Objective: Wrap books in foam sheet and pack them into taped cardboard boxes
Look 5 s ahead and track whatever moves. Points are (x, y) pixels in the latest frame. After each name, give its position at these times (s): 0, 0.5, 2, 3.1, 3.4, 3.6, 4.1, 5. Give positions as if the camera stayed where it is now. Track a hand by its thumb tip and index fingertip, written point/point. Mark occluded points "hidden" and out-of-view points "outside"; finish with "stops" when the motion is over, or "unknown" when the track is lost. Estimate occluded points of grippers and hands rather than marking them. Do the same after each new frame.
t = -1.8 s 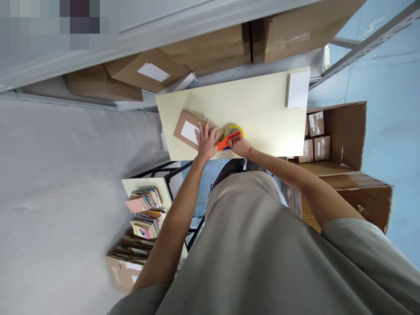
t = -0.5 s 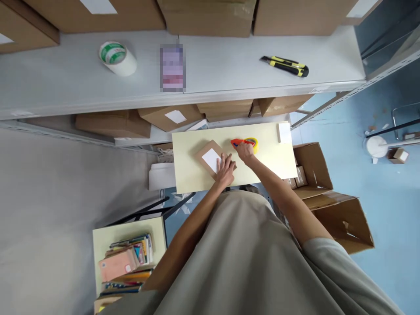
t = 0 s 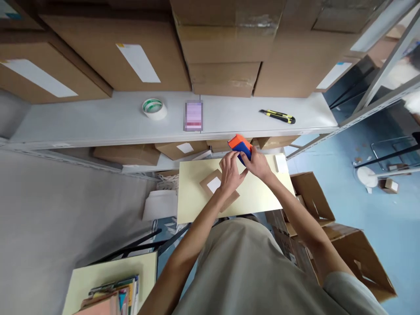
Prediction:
orange and blue tape dispenser: (241, 147) (236, 114) hidden (236, 116) stops
small taped cardboard box: (219, 190) (219, 190) (223, 183) (243, 183) (245, 183) (246, 173) stops
left hand: (245, 166)/(240, 151) (244, 144)/(239, 133) (228, 174)/(219, 168) (238, 185)/(231, 186) (236, 186)/(231, 186) (238, 186)/(230, 179) (229, 181)/(227, 171) (265, 175)/(259, 160)
right hand: (241, 153)/(247, 152) (236, 118)/(237, 110) (238, 192)/(233, 196) (253, 179)/(253, 177) (258, 180)/(255, 177) (261, 181)/(261, 170) (277, 172)/(275, 161) (280, 155)/(275, 156)

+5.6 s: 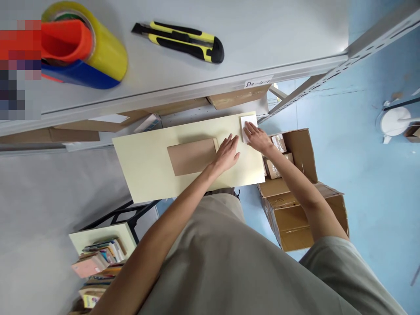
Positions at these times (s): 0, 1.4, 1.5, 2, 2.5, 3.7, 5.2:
white adhesive label: hidden (250, 119) (249, 119) (258, 102) (232, 140) (85, 216) (113, 207)
left hand: (238, 152)/(240, 136) (243, 134)/(245, 120) (244, 137)/(246, 119) (249, 141)/(248, 123) (220, 155)/(221, 153) (90, 225)/(99, 222) unknown
right hand: (244, 145)/(241, 128) (247, 99)/(246, 102) (247, 99)/(245, 101) (266, 94)/(262, 95) (247, 135)/(249, 139) (85, 227)/(90, 227) (116, 213)/(125, 212)

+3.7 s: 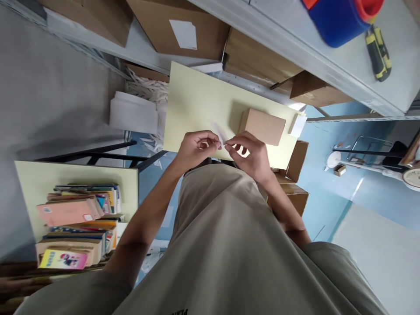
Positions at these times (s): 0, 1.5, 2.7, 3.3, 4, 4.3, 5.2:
white adhesive label: (220, 135) (243, 137) (273, 140) (268, 132) (260, 129) stops
right hand: (226, 145)/(223, 148) (254, 143)/(251, 146) (286, 140)/(276, 142) (283, 132)/(279, 138) (272, 131)/(270, 134) (272, 131)/(269, 133) (271, 134)/(268, 127)

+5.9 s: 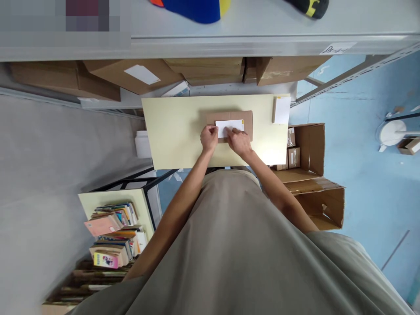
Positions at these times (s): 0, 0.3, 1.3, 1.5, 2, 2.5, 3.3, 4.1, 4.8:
small taped cardboard box: (230, 126) (230, 126) (230, 126) (230, 126) (230, 126) (231, 131) (233, 154) (240, 165) (309, 158)
left hand: (216, 127)/(216, 128) (216, 127)/(216, 128) (216, 130)/(211, 127) (217, 133)/(213, 127) (216, 139)/(212, 131) (214, 152)/(212, 143) (218, 156)/(213, 149) (226, 161)/(220, 154) (302, 155)/(298, 146)
right hand: (229, 136)/(224, 129) (229, 137)/(223, 126) (224, 135)/(217, 121) (228, 142)/(219, 130) (246, 149)/(239, 137) (249, 149)/(250, 140) unknown

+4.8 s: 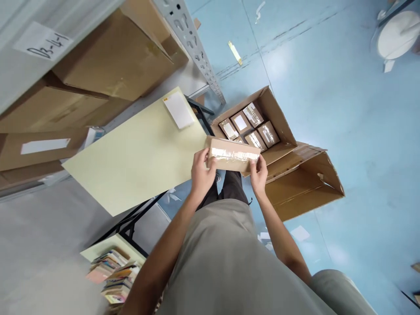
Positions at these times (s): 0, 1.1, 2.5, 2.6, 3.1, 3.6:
left hand: (214, 158)/(210, 148) (171, 181)/(173, 173) (82, 307)/(94, 292) (83, 314)/(97, 299) (87, 303)/(98, 288) (109, 298)/(114, 304)
right hand: (252, 160)/(256, 152) (225, 145)/(229, 136) (69, 281)/(82, 269) (70, 286)/(81, 275) (96, 274)/(95, 271) (115, 287)/(116, 283)

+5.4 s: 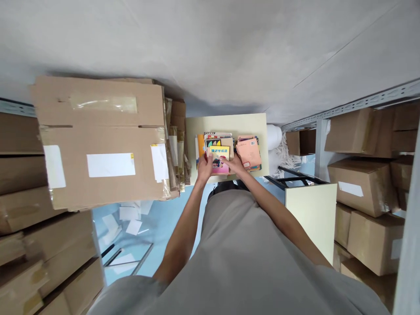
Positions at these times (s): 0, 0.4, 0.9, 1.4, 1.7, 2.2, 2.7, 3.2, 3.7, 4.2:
thick white and magenta book: hidden hidden (184, 144) (222, 152) (281, 173) (354, 231) (370, 260) (386, 265) (378, 269) (385, 264)
right hand: (217, 156)/(221, 151) (222, 157)/(222, 153) (220, 155)/(223, 151) (243, 154)/(229, 156) (300, 188)/(283, 178) (368, 256)/(352, 234) (376, 278)/(360, 258) (382, 274)/(371, 260) (390, 287)/(372, 266) (380, 281)/(372, 261)

